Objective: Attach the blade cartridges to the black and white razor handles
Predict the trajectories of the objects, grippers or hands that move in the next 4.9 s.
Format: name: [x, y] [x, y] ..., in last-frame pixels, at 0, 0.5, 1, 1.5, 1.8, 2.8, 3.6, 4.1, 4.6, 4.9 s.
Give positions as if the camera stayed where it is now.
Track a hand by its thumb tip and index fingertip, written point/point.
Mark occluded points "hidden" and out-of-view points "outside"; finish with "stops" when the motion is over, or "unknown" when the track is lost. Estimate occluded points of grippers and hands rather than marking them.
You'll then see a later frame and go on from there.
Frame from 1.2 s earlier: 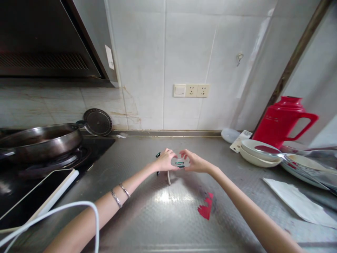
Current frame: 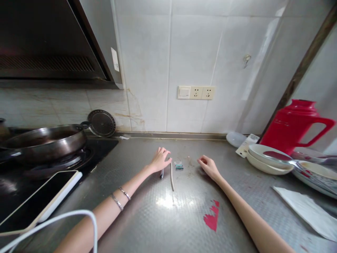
black and silver razor handle: [162, 173] [162, 173] [162, 173] [162, 173] [162, 173] [157, 152] [154, 158] [154, 158] [155, 158] [155, 155]
dark green blade cartridge: [161, 158] [161, 158] [161, 158] [161, 158] [161, 158] [155, 142] [157, 151] [158, 151] [159, 151] [159, 148]
left hand: [171, 160]/[170, 155] [145, 156]/[144, 161] [145, 157]/[144, 161] [145, 157]/[144, 161] [150, 156]/[149, 161] [159, 145]/[159, 149] [156, 151]/[158, 155] [156, 151]/[157, 155] [157, 151]/[157, 156] [158, 148]/[158, 154]

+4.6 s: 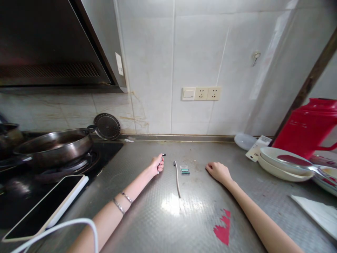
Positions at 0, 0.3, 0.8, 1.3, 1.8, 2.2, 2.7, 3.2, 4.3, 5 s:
black and silver razor handle: [160, 162] [160, 160] [163, 152] [163, 153] [163, 152] [161, 153] [162, 152] [163, 153] [160, 145] [160, 145]
dark green blade cartridge: [164, 155] [165, 151] [165, 145] [165, 146] [164, 145] [164, 146] [164, 145] [165, 145] [167, 159] [170, 161]
left hand: [163, 154]/[163, 160] [163, 152]/[164, 158] [164, 148]/[165, 157] [165, 150]/[165, 158] [164, 150]/[164, 158] [164, 150]/[163, 158] [164, 150]/[165, 158] [166, 150]/[168, 156] [160, 143]/[161, 152] [160, 141]/[164, 147]
right hand: [208, 165]/[211, 172] [206, 163]/[209, 170] [170, 144]/[169, 148] [167, 146]/[165, 148] [167, 146]/[165, 148] [166, 146]/[164, 149] [167, 146]/[165, 149] [168, 146]/[165, 147] [170, 158]/[169, 154] [177, 176]/[176, 180]

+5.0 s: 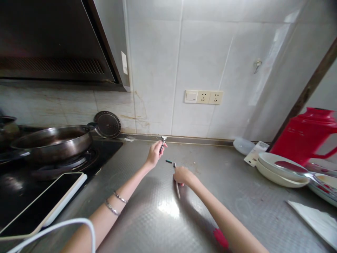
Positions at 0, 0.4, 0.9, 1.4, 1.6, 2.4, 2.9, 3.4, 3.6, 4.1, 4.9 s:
black and silver razor handle: [162, 145] [167, 151] [172, 152] [175, 154] stops
white toothbrush: [177, 183] [193, 154] [194, 146] [196, 144] [195, 147] [198, 146] [202, 144] [197, 147] [200, 146] stops
left hand: [162, 142]/[166, 147] [173, 148]/[171, 149] [180, 155]/[181, 152] [182, 155]/[184, 154] stops
right hand: [177, 178]/[176, 181] [189, 153]/[190, 159] [193, 146]/[191, 151] [194, 146]/[192, 151] [195, 148]/[192, 152] [198, 148]/[194, 151] [199, 146]/[195, 149] [197, 148]/[193, 151] [197, 147]/[193, 150] [198, 149]/[194, 151] [199, 150]/[196, 152]

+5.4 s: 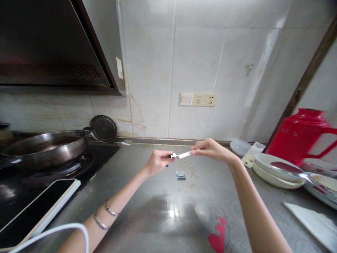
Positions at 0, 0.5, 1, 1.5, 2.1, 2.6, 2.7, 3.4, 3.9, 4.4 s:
black and silver razor handle: [169, 157] [169, 153] [168, 154] [167, 158] [164, 167] [166, 169] [166, 172] [164, 172] [165, 172] [166, 168]
white toothbrush: [193, 152] [198, 147] [196, 142] [182, 168] [179, 184] [176, 164] [170, 165] [168, 169] [179, 158] [189, 166]
left hand: [176, 160]/[178, 160] [174, 157]/[174, 157] [169, 151]/[173, 156] [168, 159]/[169, 164] [168, 163]/[169, 166] [168, 164]/[169, 168] [168, 165]/[168, 169] [168, 164]/[168, 170] [167, 164]/[170, 167] [170, 167]/[171, 168]
right hand: [191, 154]/[190, 156] [197, 148]/[196, 153] [191, 138]/[187, 131] [176, 163]/[174, 154] [173, 168]/[174, 158] [173, 170]/[173, 157] [170, 172]/[169, 158] [172, 175]/[168, 161] [179, 163]/[176, 154] [183, 159]/[182, 168]

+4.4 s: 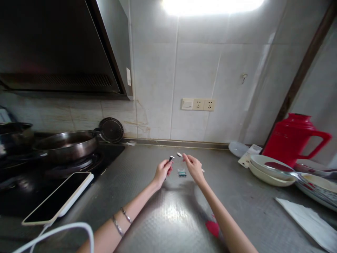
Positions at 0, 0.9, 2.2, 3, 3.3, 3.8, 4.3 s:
black and silver razor handle: [169, 164] [171, 170] [170, 163] [170, 165] [169, 164] [171, 172] [170, 173]
white toothbrush: [190, 162] [184, 163] [191, 161] [189, 162] [194, 161] [179, 179] [177, 186]
left hand: [172, 162]/[173, 164] [173, 163]/[174, 168] [172, 164]/[174, 166] [172, 166]/[175, 166] [171, 163]/[172, 165] [174, 166]/[173, 170] [174, 167]/[172, 171]
right hand: [184, 155]/[183, 164] [180, 159]/[181, 166] [187, 156]/[188, 166] [184, 157]/[188, 166] [191, 154]/[191, 165] [173, 161]/[174, 169] [173, 163]/[175, 172]

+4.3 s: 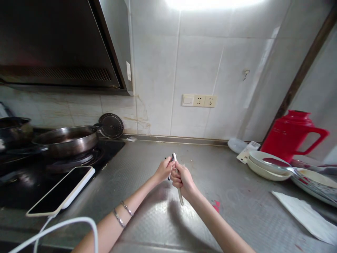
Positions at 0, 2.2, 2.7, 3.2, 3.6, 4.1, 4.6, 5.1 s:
black and silver razor handle: [171, 167] [171, 159] [170, 159] [169, 159] [169, 157] [168, 161] stops
white toothbrush: [178, 179] [184, 159] [186, 159] [186, 159] [189, 155] [186, 159] [176, 170] [174, 178]
right hand: [174, 158]/[176, 166] [178, 153]/[181, 162] [179, 154]/[182, 162] [180, 154]/[182, 162] [185, 151]/[184, 158] [182, 152]/[179, 153] [172, 158]/[171, 163] [171, 162]/[171, 167]

